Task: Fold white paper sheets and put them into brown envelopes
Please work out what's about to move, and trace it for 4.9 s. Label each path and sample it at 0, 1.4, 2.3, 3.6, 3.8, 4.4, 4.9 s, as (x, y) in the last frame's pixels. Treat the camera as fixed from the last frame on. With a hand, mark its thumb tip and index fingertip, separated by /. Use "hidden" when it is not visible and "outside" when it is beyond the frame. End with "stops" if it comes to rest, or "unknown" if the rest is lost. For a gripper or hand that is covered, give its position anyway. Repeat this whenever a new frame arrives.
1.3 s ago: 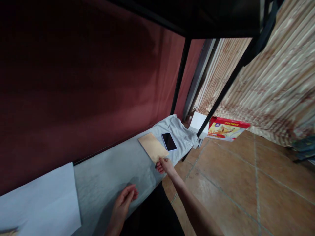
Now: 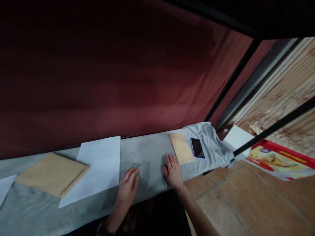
white paper sheet: (97, 168) (139, 171) (143, 165) stops
left hand: (139, 177)/(140, 171) (154, 185)/(161, 176) (157, 187)/(158, 174) (139, 150)/(136, 143) (140, 150)/(135, 143) (139, 149)/(135, 143) (151, 180)/(148, 168)
right hand: (166, 167)/(166, 157) (168, 167)/(164, 165) (157, 165)/(154, 159) (143, 146)/(144, 140) (152, 144)/(154, 138) (153, 170)/(156, 160) (155, 170)/(158, 160)

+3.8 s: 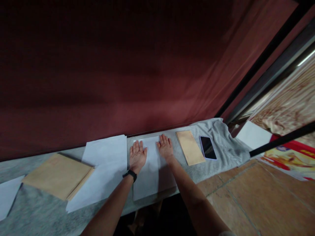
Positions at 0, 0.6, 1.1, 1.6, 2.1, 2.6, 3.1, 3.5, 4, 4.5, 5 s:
left hand: (145, 149)/(141, 142) (145, 149)/(140, 142) (159, 183)/(156, 169) (150, 177)/(142, 166) (139, 161)/(129, 154) (158, 182)/(155, 168) (149, 191)/(143, 176) (154, 194)/(155, 178) (150, 200)/(146, 183) (155, 177)/(154, 164) (143, 165)/(137, 156)
right hand: (158, 143)/(160, 136) (161, 172)/(164, 161) (163, 172)/(166, 161) (163, 172)/(166, 161) (163, 171)/(166, 161) (163, 172)/(166, 161) (168, 172)/(172, 162) (161, 182)/(162, 169) (172, 184)/(173, 171) (160, 171)/(158, 162) (167, 159)/(169, 150)

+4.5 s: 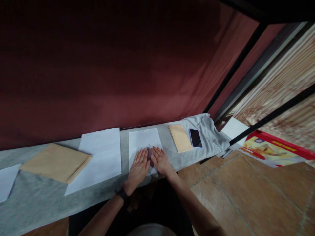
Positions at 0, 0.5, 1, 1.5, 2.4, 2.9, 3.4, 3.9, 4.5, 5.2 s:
white paper sheet: (147, 150) (146, 153) (146, 154) (146, 153) (146, 152) (148, 159) (148, 160) (148, 152) (147, 148) (147, 147)
left hand: (148, 163)/(148, 153) (137, 154)/(132, 146) (142, 144)/(141, 137) (140, 175)/(141, 164) (132, 174)/(137, 171) (132, 177)/(135, 175) (132, 173)/(134, 167) (132, 163)/(133, 160) (132, 159)/(128, 148) (145, 155)/(146, 146)
right hand: (153, 157)/(151, 150) (159, 148)/(161, 141) (150, 140)/(151, 134) (159, 147)/(158, 141) (170, 162)/(164, 156) (172, 167)/(166, 159) (167, 162)/(162, 159) (165, 155)/(164, 157) (165, 152)/(164, 147) (146, 151)/(146, 145)

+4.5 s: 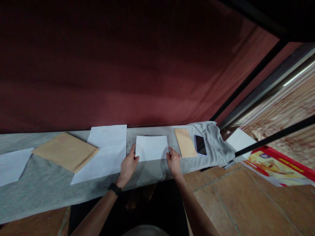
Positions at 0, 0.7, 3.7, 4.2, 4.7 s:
left hand: (137, 157)/(133, 146) (150, 154)/(151, 146) (147, 153)/(143, 144) (147, 154)/(145, 145) (147, 160)/(149, 150)
right hand: (169, 154)/(168, 149) (151, 151)/(151, 145) unknown

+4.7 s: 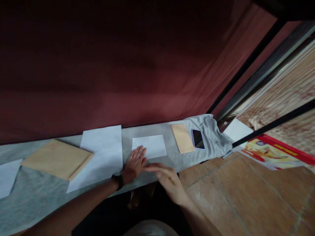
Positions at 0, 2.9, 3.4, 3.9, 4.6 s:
left hand: (145, 160)/(146, 150) (151, 159)/(153, 152) (150, 160)/(152, 151) (152, 151)/(153, 147) (141, 148)/(138, 139)

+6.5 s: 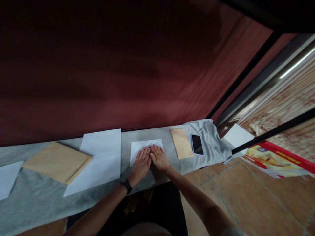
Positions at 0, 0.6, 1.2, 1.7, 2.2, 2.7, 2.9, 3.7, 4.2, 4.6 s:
white paper sheet: (147, 151) (146, 152) (147, 151) (154, 142) (149, 154) stops
left hand: (148, 160)/(149, 150) (138, 155)/(134, 147) (135, 153)/(133, 150) (143, 152)/(139, 148) (137, 159)/(133, 147) (146, 157)/(147, 148) (144, 156)/(143, 147) (149, 154)/(147, 145) (143, 155)/(142, 147) (142, 156)/(138, 148)
right hand: (152, 155)/(151, 148) (154, 147)/(156, 140) (148, 159)/(149, 147) (164, 145)/(157, 143) (167, 157)/(167, 148) (147, 154)/(148, 146) (152, 152)/(154, 144) (158, 151)/(160, 143) (147, 156)/(149, 147) (158, 157)/(161, 149)

